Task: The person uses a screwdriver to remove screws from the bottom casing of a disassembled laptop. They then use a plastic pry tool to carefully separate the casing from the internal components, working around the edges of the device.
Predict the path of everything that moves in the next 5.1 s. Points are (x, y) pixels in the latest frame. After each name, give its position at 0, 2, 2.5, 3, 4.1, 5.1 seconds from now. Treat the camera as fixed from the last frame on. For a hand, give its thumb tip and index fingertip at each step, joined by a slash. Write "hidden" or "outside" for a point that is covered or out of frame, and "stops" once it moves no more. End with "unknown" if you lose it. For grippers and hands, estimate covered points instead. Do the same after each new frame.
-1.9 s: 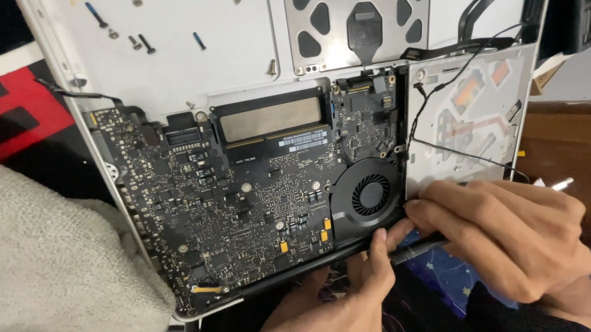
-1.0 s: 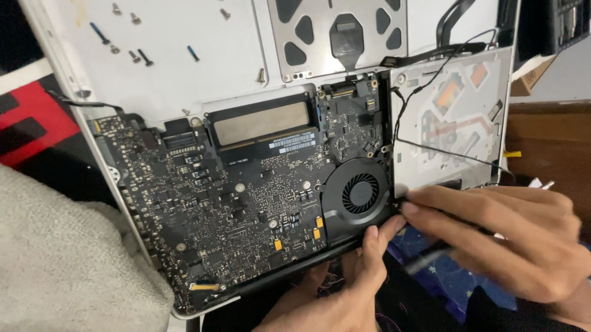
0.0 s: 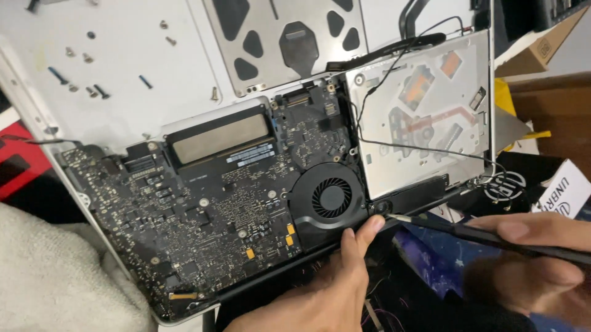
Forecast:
black precision screwdriver: (489, 239) (445, 220) hidden hidden (394, 183) (509, 207)
opened silver laptop: (259, 138) (265, 117) (262, 114) (259, 108) (255, 115) (255, 132)
left hand: (334, 260)/(345, 233) (344, 273)/(348, 236) (344, 277)/(334, 243) (353, 285)/(326, 253) (347, 284)/(347, 239) (364, 283)/(365, 252)
right hand: (516, 241)/(482, 241) (481, 255)/(476, 224) unknown

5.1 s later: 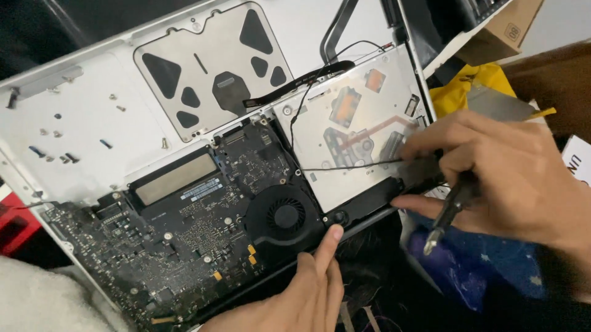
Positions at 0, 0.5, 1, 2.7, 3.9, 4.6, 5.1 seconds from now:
black precision screwdriver: (452, 205) (414, 210) (396, 209) hidden (411, 244) (432, 228) (399, 213)
opened silver laptop: (212, 166) (213, 165) (218, 160) (212, 160) (226, 167) (222, 166) (217, 173)
left hand: (329, 294)/(330, 263) (325, 303)/(314, 259) (307, 289)/(308, 263) (319, 287)/(302, 265) (345, 320)/(339, 276) (345, 323)/(340, 276) (328, 316)/(345, 259)
right hand: (400, 212)/(450, 177) (461, 240)/(423, 186) (492, 228)/(405, 196) (480, 244)/(540, 274) (404, 236)/(403, 189) (425, 247)/(426, 189) (475, 231)/(416, 201)

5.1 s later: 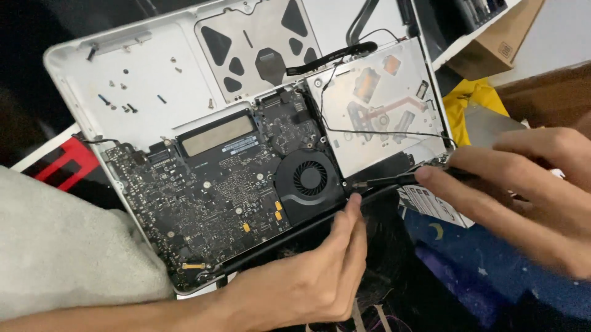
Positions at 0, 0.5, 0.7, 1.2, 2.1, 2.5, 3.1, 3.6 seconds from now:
black precision screwdriver: (411, 178) (403, 173) (406, 176) (372, 183) (395, 47) outside (351, 34) (192, 8)
opened silver laptop: (254, 132) (249, 132) (249, 132) (254, 127) (268, 126) (277, 140) (281, 104) (268, 101)
left hand: (349, 261)/(363, 215) (344, 258)/(336, 221) (344, 256)/(333, 220) (345, 249)/(330, 223) (337, 235)/(332, 220) (343, 233)/(359, 205) (293, 150)/(298, 144) (282, 136)/(282, 149)
right hand: (478, 193)/(427, 162) (475, 201)/(414, 170) (489, 194)/(414, 170) (495, 203)/(391, 196) (522, 49)/outside (423, 34)/outside (351, 35)/(313, 35) (199, 31)/(171, 8)

